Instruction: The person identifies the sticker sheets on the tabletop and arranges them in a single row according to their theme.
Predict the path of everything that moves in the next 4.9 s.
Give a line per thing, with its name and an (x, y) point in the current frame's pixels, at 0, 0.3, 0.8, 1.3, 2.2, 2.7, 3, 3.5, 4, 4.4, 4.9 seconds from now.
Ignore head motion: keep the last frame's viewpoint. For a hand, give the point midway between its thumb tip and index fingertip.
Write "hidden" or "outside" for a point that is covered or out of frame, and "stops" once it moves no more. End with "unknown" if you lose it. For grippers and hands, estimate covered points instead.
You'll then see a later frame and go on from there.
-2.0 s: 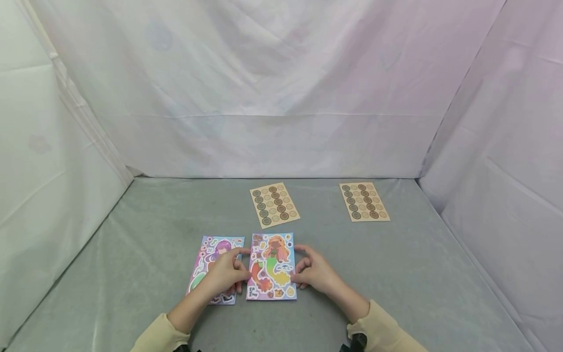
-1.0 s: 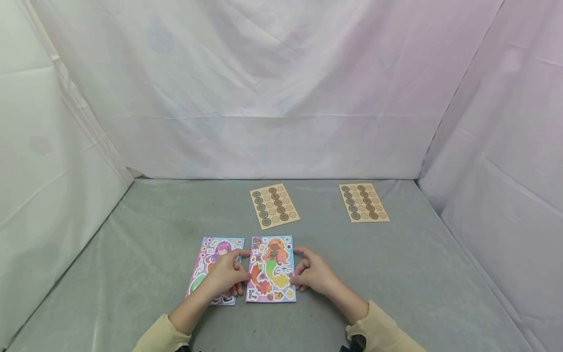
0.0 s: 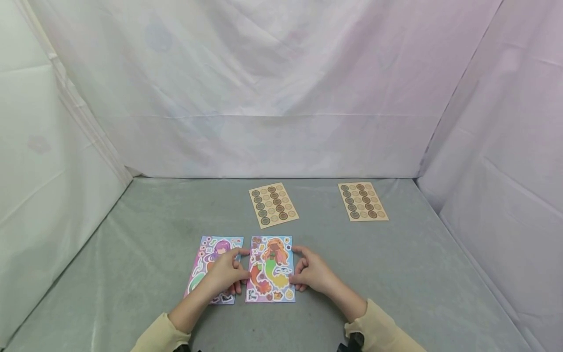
left hand: (251, 266) (251, 265) (252, 261) (252, 249) (254, 224) (254, 213) (256, 210) stops
right hand: (291, 266) (291, 266) (290, 265) (296, 256) (302, 228) (303, 218) (303, 214) (299, 209) stops

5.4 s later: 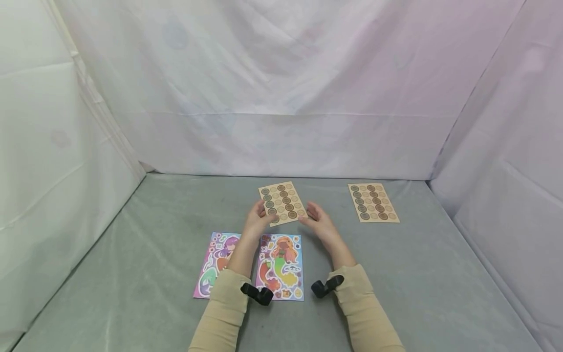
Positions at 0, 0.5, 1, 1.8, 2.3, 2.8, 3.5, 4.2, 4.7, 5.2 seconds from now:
kraft sheet of round stickers: (283, 203) (283, 203) (284, 204) (284, 204) (284, 204) (283, 204) (288, 204) (292, 200) (292, 199) (291, 195)
left hand: (271, 209) (271, 209) (270, 208) (268, 207) (267, 205) (265, 204) (269, 203) (270, 199) (268, 195) (269, 191)
right hand: (305, 210) (305, 209) (308, 208) (311, 208) (312, 208) (312, 207) (313, 207) (316, 204) (318, 200) (318, 198)

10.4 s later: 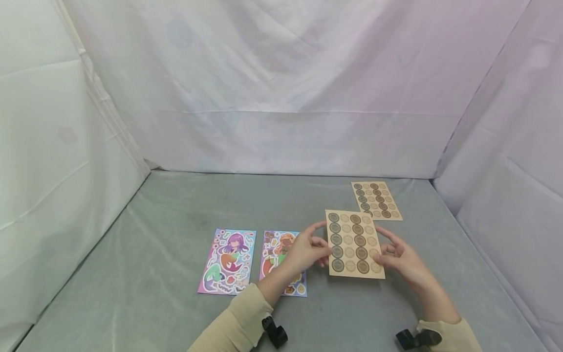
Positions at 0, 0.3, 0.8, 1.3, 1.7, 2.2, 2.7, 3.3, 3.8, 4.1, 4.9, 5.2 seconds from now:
kraft sheet of round stickers: (354, 243) (354, 247) (355, 253) (356, 258) (356, 261) (357, 263) stops
left hand: (332, 237) (332, 240) (334, 246) (334, 253) (334, 255) (335, 257) stops
right hand: (376, 244) (377, 246) (377, 248) (377, 250) (377, 254) (378, 256) stops

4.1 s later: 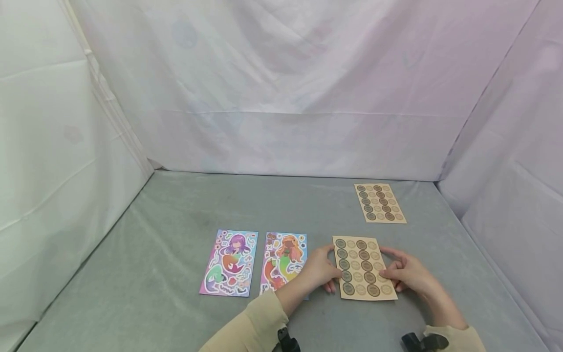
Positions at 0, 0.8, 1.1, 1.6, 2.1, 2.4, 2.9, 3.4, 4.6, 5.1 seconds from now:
left hand: (340, 263) (340, 263) (341, 263) (341, 261) (343, 262) (344, 257) (344, 247) (347, 236) (356, 216) (359, 208)
right hand: (382, 263) (381, 263) (381, 263) (381, 263) (382, 262) (385, 262) (395, 255) (399, 242) (410, 221) (411, 217)

